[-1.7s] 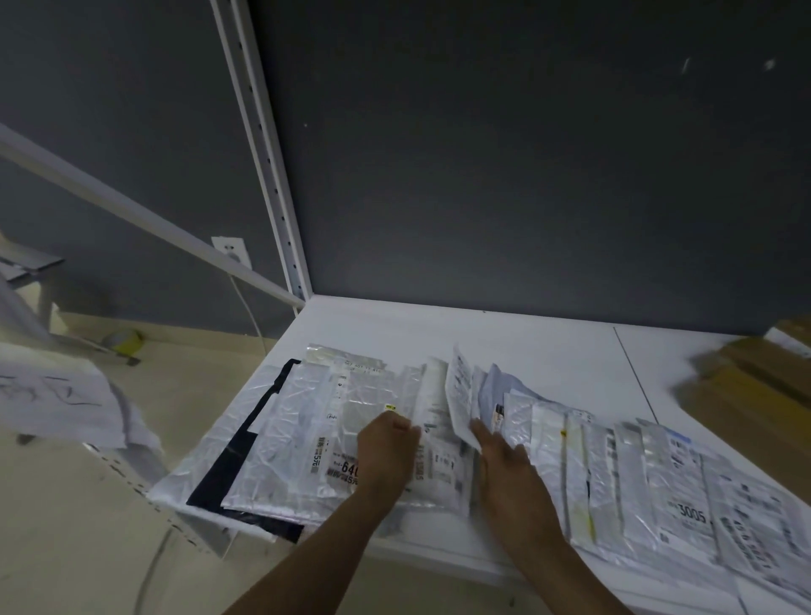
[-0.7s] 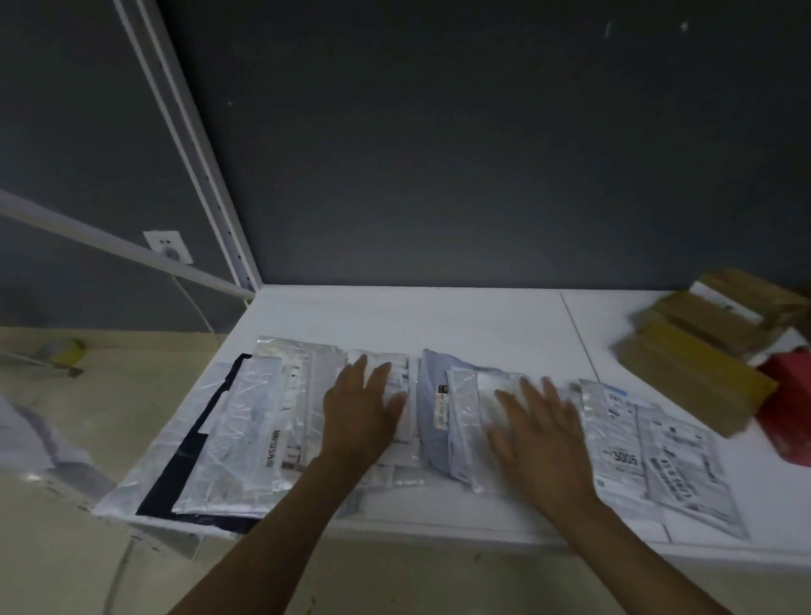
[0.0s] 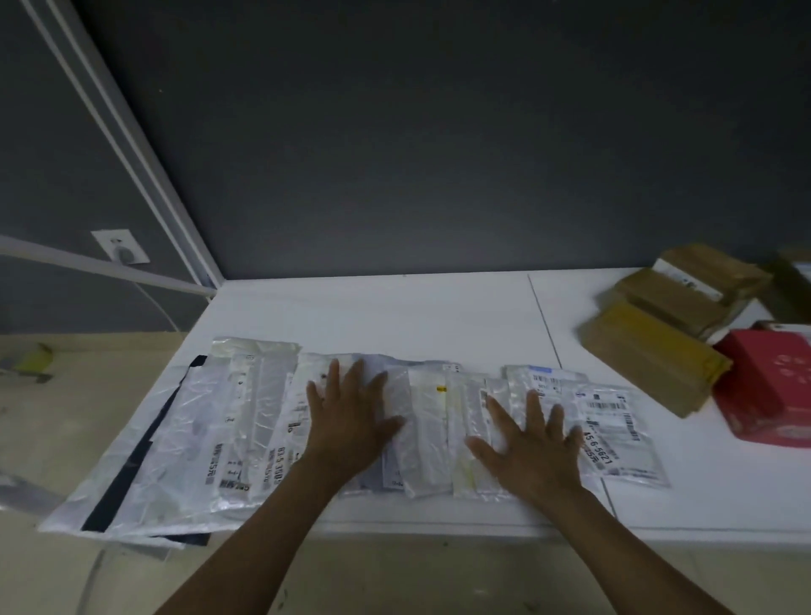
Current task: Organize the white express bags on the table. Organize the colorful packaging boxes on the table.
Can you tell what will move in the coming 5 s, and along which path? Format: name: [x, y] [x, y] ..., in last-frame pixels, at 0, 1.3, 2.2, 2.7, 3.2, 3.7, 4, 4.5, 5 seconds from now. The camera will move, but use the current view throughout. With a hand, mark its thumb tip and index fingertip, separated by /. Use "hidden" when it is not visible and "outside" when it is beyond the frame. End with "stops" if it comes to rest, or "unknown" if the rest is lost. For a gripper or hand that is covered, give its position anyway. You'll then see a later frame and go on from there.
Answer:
yellow-taped box labeled 5604: [654, 356] [652, 341] [675, 380] [756, 366] [793, 401] [810, 443] [770, 439] [723, 437] [747, 441]
red box with white lettering: [768, 385] outside [802, 377] stops
small white express bag: [310, 418] [291, 407] stops
white express bag labeled 5621: [613, 434] [613, 426] [613, 426] [613, 426] [613, 426] [613, 426] [613, 426] [613, 426] [634, 440]
left hand: [408, 414]/[380, 370] [752, 381]/[728, 360] [772, 404]/[695, 370] outside/[723, 352] outside outside/[803, 414] [787, 493]/[792, 434] [733, 488]/[716, 431] [681, 495]/[634, 445]
right hand: [470, 439]/[490, 395] outside/[797, 348] outside/[809, 390] outside outside outside outside/[796, 435] [760, 492]/[742, 415] [776, 511]/[743, 449]

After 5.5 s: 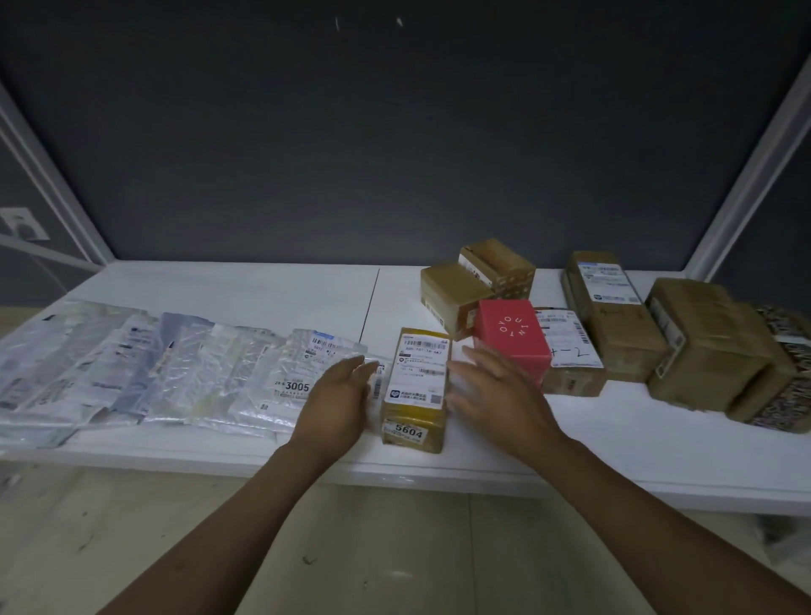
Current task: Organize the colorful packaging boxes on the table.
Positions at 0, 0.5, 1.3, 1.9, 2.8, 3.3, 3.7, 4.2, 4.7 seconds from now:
yellow-taped box labeled 5604: [417, 387] [421, 383] [434, 434] [434, 434] [421, 387] stops
red box with white lettering: [512, 337] [503, 339] [481, 331] [508, 365] [477, 395] [471, 405] stops
brown box with pale green sticker: [454, 298] [454, 298] [454, 298] [454, 298] [454, 298] [468, 294] [465, 298] [442, 291] [473, 280]
left hand: [366, 391]/[373, 358] [439, 394]/[422, 358] [496, 372]/[443, 294] [504, 399]/[497, 331] [429, 434]/[430, 382] [469, 314]/[458, 286] [487, 315]/[477, 274] [460, 293]/[442, 269] [454, 285]/[436, 257]
right hand: [449, 389]/[448, 354] [492, 348]/[521, 320] [514, 322]/[517, 309] [523, 352]/[542, 341] [481, 423]/[475, 368] [523, 343]/[520, 319] [523, 330]/[521, 303] [517, 325]/[511, 297] [499, 290]/[502, 269]

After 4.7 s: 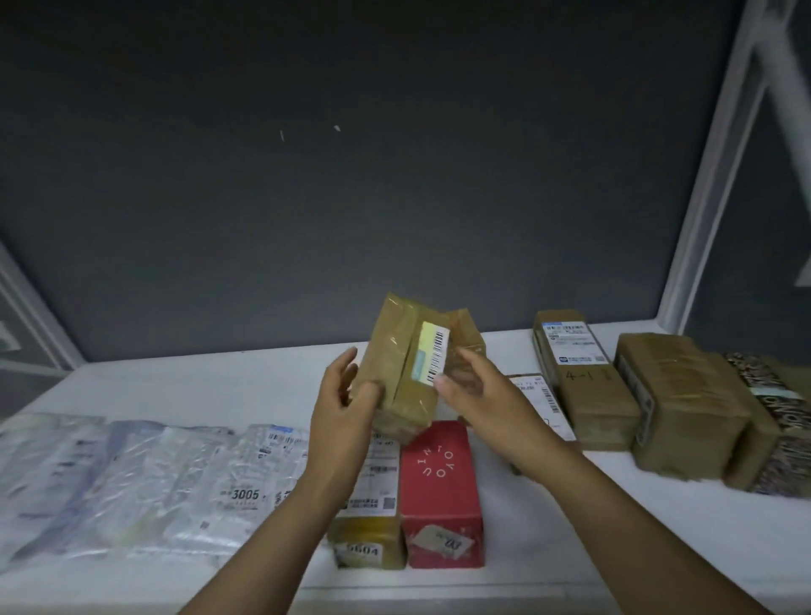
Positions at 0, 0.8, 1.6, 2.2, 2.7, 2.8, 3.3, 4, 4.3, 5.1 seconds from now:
brown box with pale green sticker: [405, 366] [389, 418] [452, 428] [521, 496] [503, 487] [501, 488] [507, 509] stops
narrow brown box with rabbit drawing: [542, 412] [542, 412] [542, 412] [542, 412] [542, 412] [542, 412] [530, 410] [520, 379] [521, 351] [513, 414]
left hand: [380, 376]/[366, 345] [393, 444]/[336, 339] [449, 459]/[430, 385] [455, 532]/[448, 447] [462, 545]/[444, 453] [479, 545]/[448, 453] [507, 498]/[488, 432] [493, 485]/[489, 431] [497, 450]/[479, 393] [511, 458]/[504, 398]
right hand: [429, 377]/[436, 351] [411, 429]/[435, 357] [485, 403]/[475, 375] [539, 478]/[521, 465] [503, 537]/[506, 452] [498, 533]/[500, 455] [502, 406]/[515, 387] [500, 373]/[514, 332] [515, 335]/[532, 299] [513, 470]/[543, 350]

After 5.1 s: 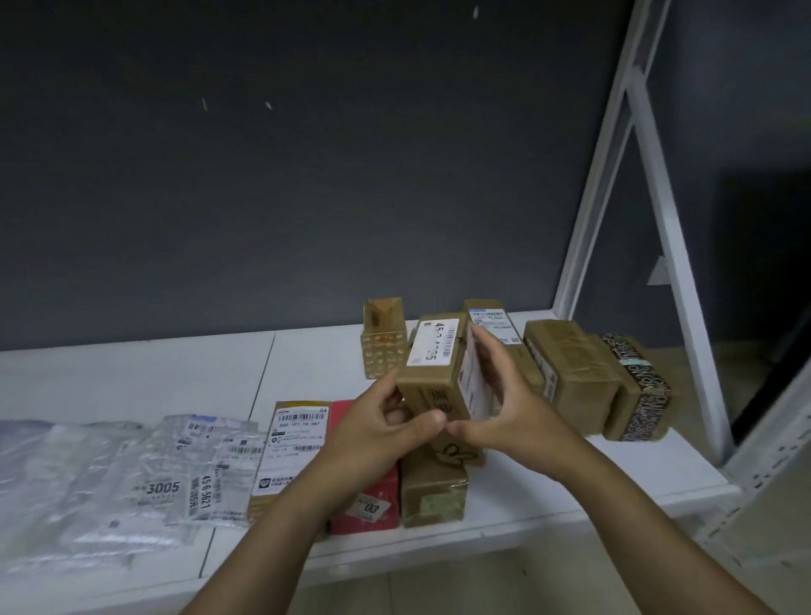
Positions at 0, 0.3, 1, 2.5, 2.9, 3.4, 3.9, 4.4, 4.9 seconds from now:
brown box with pale green sticker: [433, 488] [433, 488] [421, 457] [427, 467] stops
narrow brown box with rabbit drawing: [444, 380] [482, 396] [487, 446] [485, 456] stops
brown patterned moody box: [384, 336] [384, 336] [384, 336] [399, 322] [441, 320] [445, 340] [467, 370] [514, 379] [523, 433]
left hand: [444, 414]/[437, 366] [482, 410]/[460, 350] [467, 495]/[455, 415] [409, 331]/[380, 306] [432, 363]/[377, 306] [450, 395]/[399, 323] [461, 434]/[440, 344] [480, 447]/[491, 403] [484, 495]/[464, 428]
right hand: [443, 428]/[469, 325] [494, 403]/[491, 330] [484, 484]/[472, 429] [454, 363]/[446, 342] [470, 329]/[498, 294] [493, 357]/[496, 291] [512, 354]/[495, 322] [541, 367]/[538, 328] [520, 449]/[518, 400]

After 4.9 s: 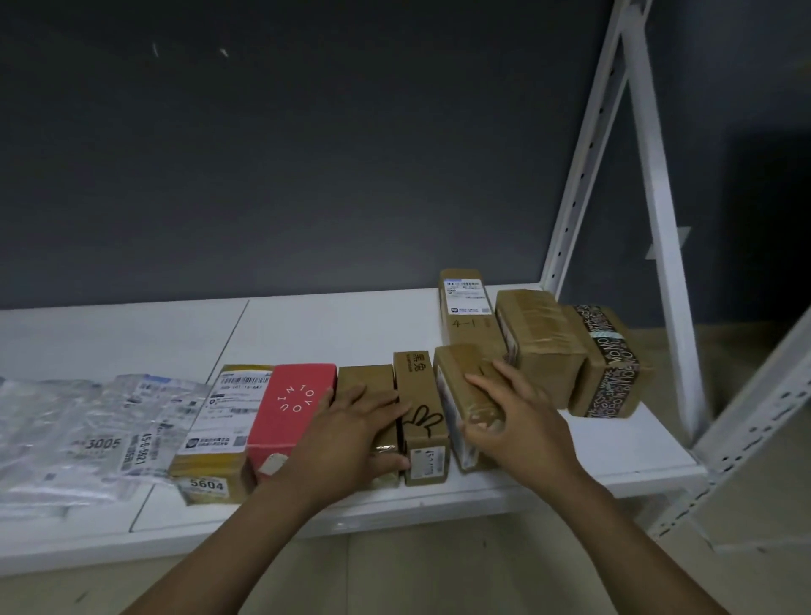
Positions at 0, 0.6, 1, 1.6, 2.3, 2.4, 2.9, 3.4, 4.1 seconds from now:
brown box with pale green sticker: [369, 418] [356, 424] [350, 425] [344, 414] stops
brown patterned moody box: [471, 403] [453, 404] [448, 408] stops
long brown box marked 4-1: [469, 311] [469, 311] [469, 311] [469, 311] [479, 325] [478, 325] [481, 256] [499, 218] [373, 204]
left hand: [415, 463]/[409, 396] [392, 463]/[383, 386] [369, 463]/[368, 391] [408, 402]/[398, 361] [512, 335]/[469, 309] [510, 337]/[464, 306] [502, 292]/[457, 254] [491, 310]/[434, 220] [352, 286]/[342, 220]
right hand: [460, 419]/[465, 368] [437, 432]/[451, 384] [428, 413]/[448, 374] [453, 386]/[463, 350] [530, 341]/[527, 310] [532, 340]/[528, 310] [519, 325]/[524, 292] [473, 276]/[511, 231] [439, 176]/[438, 131]

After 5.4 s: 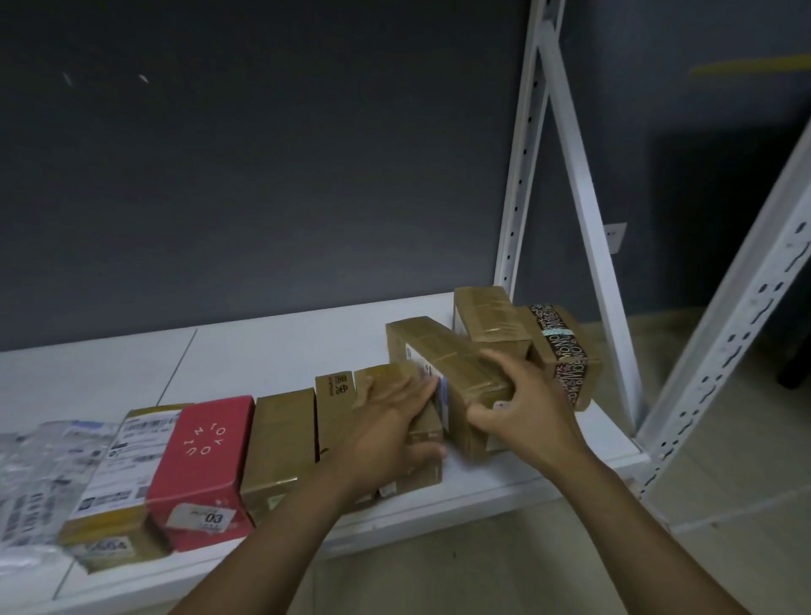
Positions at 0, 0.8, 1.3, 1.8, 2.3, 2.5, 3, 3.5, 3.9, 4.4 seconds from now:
long brown box marked 4-1: [449, 380] [440, 394] [468, 406] stops
wrinkled brown box with torn label: [490, 322] [490, 322] [492, 335] [491, 327] [498, 290] [506, 297] [518, 301] [518, 331] [524, 366] [510, 390]
left hand: [449, 445]/[440, 365] [436, 452]/[417, 381] [513, 338]/[489, 309] [521, 319]/[479, 296] [489, 335]/[435, 279] [504, 354]/[440, 276] [519, 358]/[455, 265] [515, 326]/[469, 268] [534, 369]/[524, 297] [537, 412]/[522, 353]
right hand: [470, 405]/[475, 348] [442, 460]/[436, 406] [549, 388]/[547, 350] [552, 380]/[549, 338] [543, 314]/[566, 292] [531, 331]/[559, 290] [582, 296]/[562, 291] [524, 344]/[579, 277] [536, 384]/[556, 330] [528, 427]/[528, 366]

